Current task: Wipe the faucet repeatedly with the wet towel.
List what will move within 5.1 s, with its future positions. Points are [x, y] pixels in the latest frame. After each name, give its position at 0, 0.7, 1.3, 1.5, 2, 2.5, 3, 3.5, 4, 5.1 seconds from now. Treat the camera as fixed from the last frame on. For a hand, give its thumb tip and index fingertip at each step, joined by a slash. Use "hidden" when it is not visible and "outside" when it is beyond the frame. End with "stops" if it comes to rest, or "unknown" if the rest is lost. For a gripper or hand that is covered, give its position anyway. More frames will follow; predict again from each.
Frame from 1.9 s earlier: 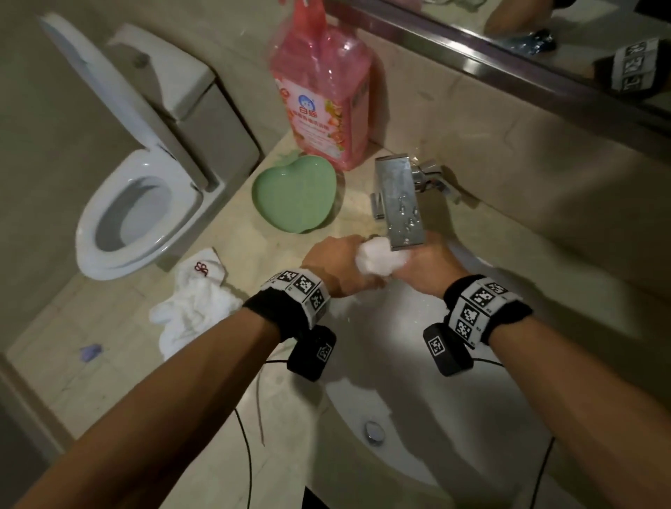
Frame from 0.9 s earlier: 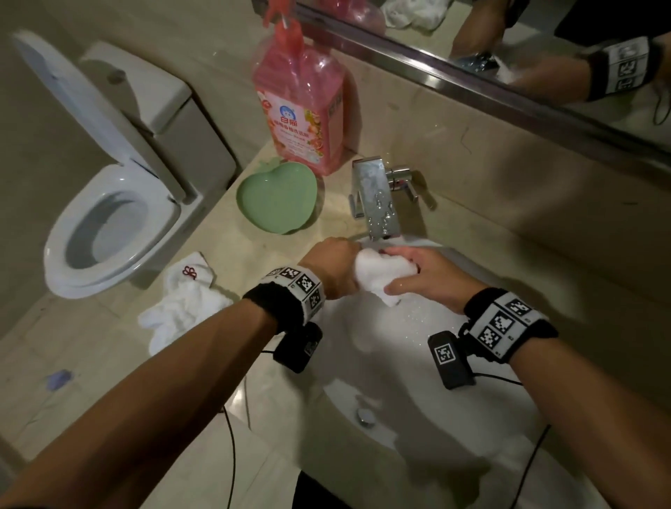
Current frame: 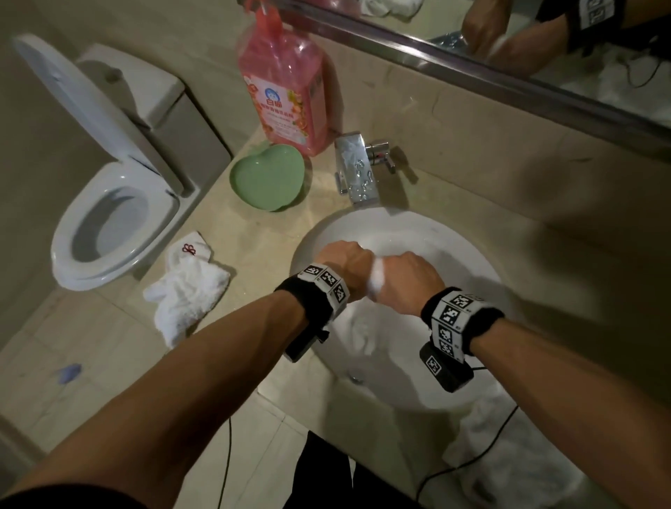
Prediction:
white towel with red flower: [375, 277] [387, 266] [372, 274] [366, 289] [370, 278] [382, 264] [373, 278] [374, 284] [371, 274] [341, 299]
left hand: [359, 275]/[358, 277] [370, 283]/[376, 238] [348, 279]/[355, 256] [349, 300]/[354, 288] [361, 303]/[357, 265] [348, 252]/[358, 232] [359, 292]/[368, 280] [366, 309]/[369, 304] [366, 305]/[365, 284] [349, 317]/[340, 262]
right hand: [374, 285]/[381, 286] [379, 287]/[378, 267] [358, 312]/[374, 296] [366, 305]/[372, 303] [363, 304]/[367, 278] [359, 310]/[366, 292] [374, 300]/[387, 292] [390, 294]/[389, 276] [383, 290]/[383, 264] [335, 314]/[350, 271]

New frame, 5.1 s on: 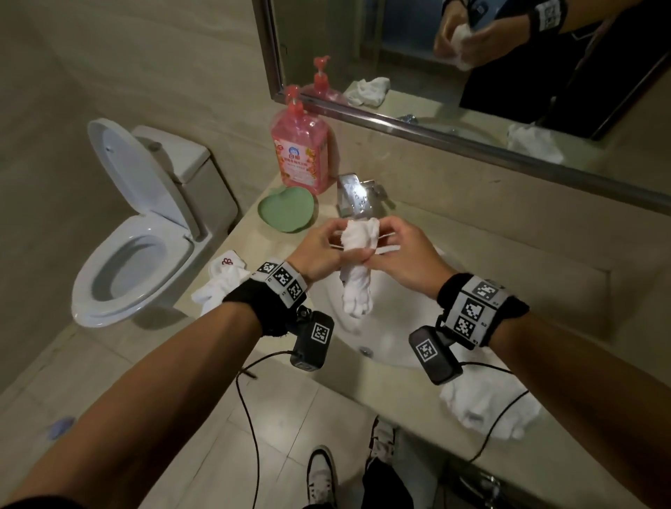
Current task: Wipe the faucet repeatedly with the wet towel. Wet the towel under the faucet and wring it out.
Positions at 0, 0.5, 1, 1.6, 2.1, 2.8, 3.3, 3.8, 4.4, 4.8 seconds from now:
white towel with red flower: [359, 262] [349, 282] [386, 266] [406, 273] [418, 294] [486, 385] [477, 390] stops
white towel with red flower: [221, 280] [221, 280] [221, 280] [221, 280] [221, 280] [221, 280] [221, 280] [233, 279] [246, 275] [259, 260]
left hand: [370, 256]/[360, 231] [360, 249]/[359, 248] [388, 259]/[387, 244] [407, 254]/[390, 247] [393, 275]/[383, 264] [464, 372]/[473, 349] [446, 364]/[454, 348] [234, 297]/[223, 282] [222, 265]/[225, 255] [249, 238]/[254, 235]
right hand: [361, 257]/[368, 231] [363, 271]/[361, 252] [394, 269]/[402, 249] [417, 272]/[423, 250] [435, 294]/[441, 272] [508, 397]/[510, 376] [507, 373]/[509, 371] [296, 301]/[297, 295] [244, 282]/[256, 281] [247, 250]/[252, 238]

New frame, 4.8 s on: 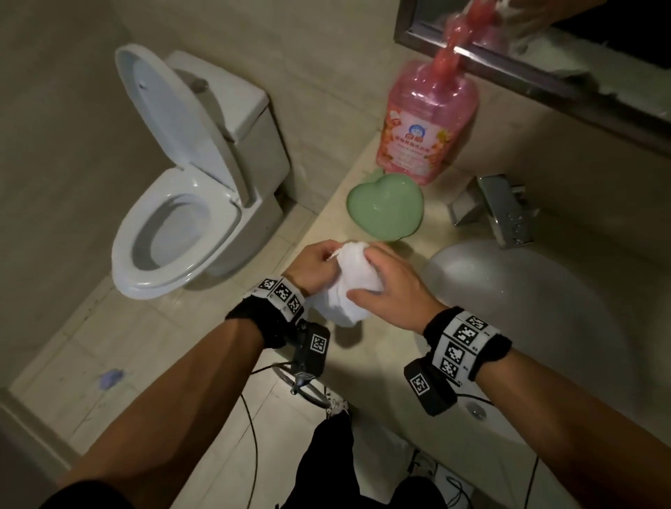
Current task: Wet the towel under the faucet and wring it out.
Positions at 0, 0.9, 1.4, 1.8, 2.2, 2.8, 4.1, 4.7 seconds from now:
white towel with red flower: [349, 282] [385, 249] [399, 242] [445, 276] [527, 286] [567, 311] [572, 318] [560, 320]
left hand: [343, 259]/[350, 256] [377, 229]/[374, 247] [390, 242]/[388, 247] [427, 272]/[426, 260] [551, 276]/[563, 273] [612, 305]/[561, 302] outside outside
right hand: [351, 290]/[356, 269] [387, 206]/[392, 191] [415, 221]/[422, 216] [482, 299]/[495, 290] [599, 335]/[641, 347] outside outside/[647, 253] outside/[654, 194]

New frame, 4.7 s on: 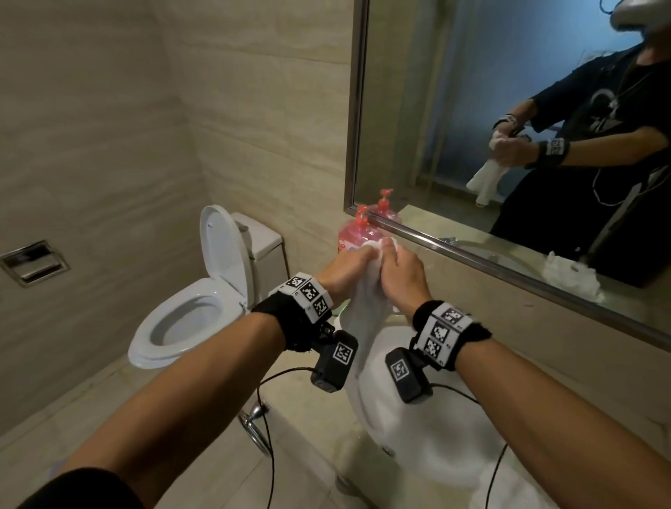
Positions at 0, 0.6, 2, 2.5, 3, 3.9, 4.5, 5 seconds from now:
white towel with red flower: [368, 294] [365, 287] [382, 291] [391, 303] [389, 300] [385, 303] [377, 282] [380, 296]
left hand: [377, 252]/[383, 266] [347, 233]/[346, 262] [377, 239]/[391, 270] [398, 313]/[394, 288] [374, 262]/[370, 276] [348, 303]/[348, 290] [376, 259]/[385, 281] [361, 330]/[354, 294]
right hand: [385, 236]/[379, 239] [398, 259]/[396, 265] [382, 255]/[374, 265] [394, 255]/[394, 267] [413, 276]/[412, 276] [399, 329]/[396, 297] [386, 247]/[384, 254] [379, 287]/[394, 294]

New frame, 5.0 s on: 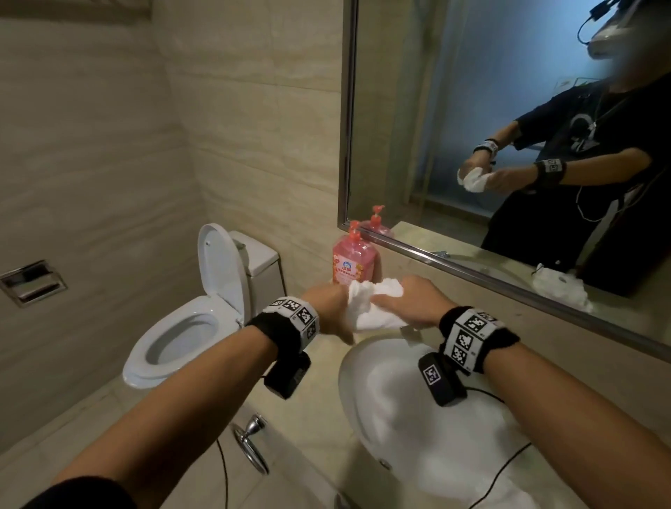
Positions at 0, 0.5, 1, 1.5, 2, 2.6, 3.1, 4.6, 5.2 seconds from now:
white towel with red flower: [371, 304] [360, 318] [375, 304] [374, 312] [372, 331] [371, 306] [375, 313] [377, 307] [373, 301]
left hand: [354, 338]/[347, 303] [355, 306]/[350, 295] [369, 245]/[373, 275] [383, 250]/[387, 273] [350, 304]/[343, 308] [374, 247]/[383, 271] [345, 311]/[343, 288] [382, 315]/[372, 303] [352, 284]/[351, 288]
right hand: [369, 295]/[385, 302] [383, 305]/[375, 306] [388, 257]/[381, 280] [394, 247]/[376, 268] [389, 309]/[406, 311] [378, 253]/[368, 277] [372, 300]/[380, 287] [381, 262]/[389, 285] [391, 302]/[391, 298]

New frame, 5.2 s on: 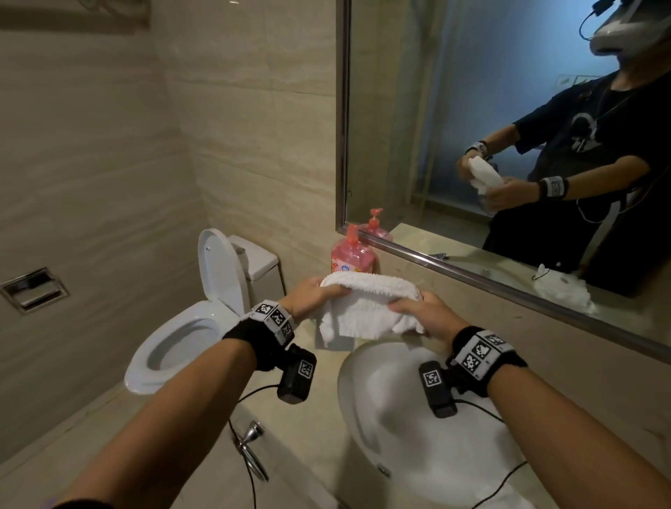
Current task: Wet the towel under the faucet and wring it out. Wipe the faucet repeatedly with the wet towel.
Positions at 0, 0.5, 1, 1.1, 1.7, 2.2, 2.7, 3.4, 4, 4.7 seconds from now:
white towel with red flower: [368, 306] [373, 290] [395, 325] [396, 340] [402, 353] [397, 341] [403, 347] [397, 353] [394, 350] [390, 348]
left hand: [346, 290]/[346, 294] [367, 259]/[379, 281] [403, 303]/[406, 322] [403, 325]/[395, 343] [392, 351]/[380, 358] [394, 329]/[395, 333] [395, 335]/[395, 342] [384, 334]/[384, 341] [384, 337]/[382, 342] [382, 335]/[383, 336]
right hand: [386, 308]/[386, 303] [376, 265]/[370, 284] [401, 298]/[398, 311] [403, 320]/[399, 322] [416, 356]/[413, 351] [408, 318]/[404, 310] [409, 338]/[411, 345] [391, 337]/[391, 334] [399, 338]/[397, 334] [385, 343]/[383, 336]

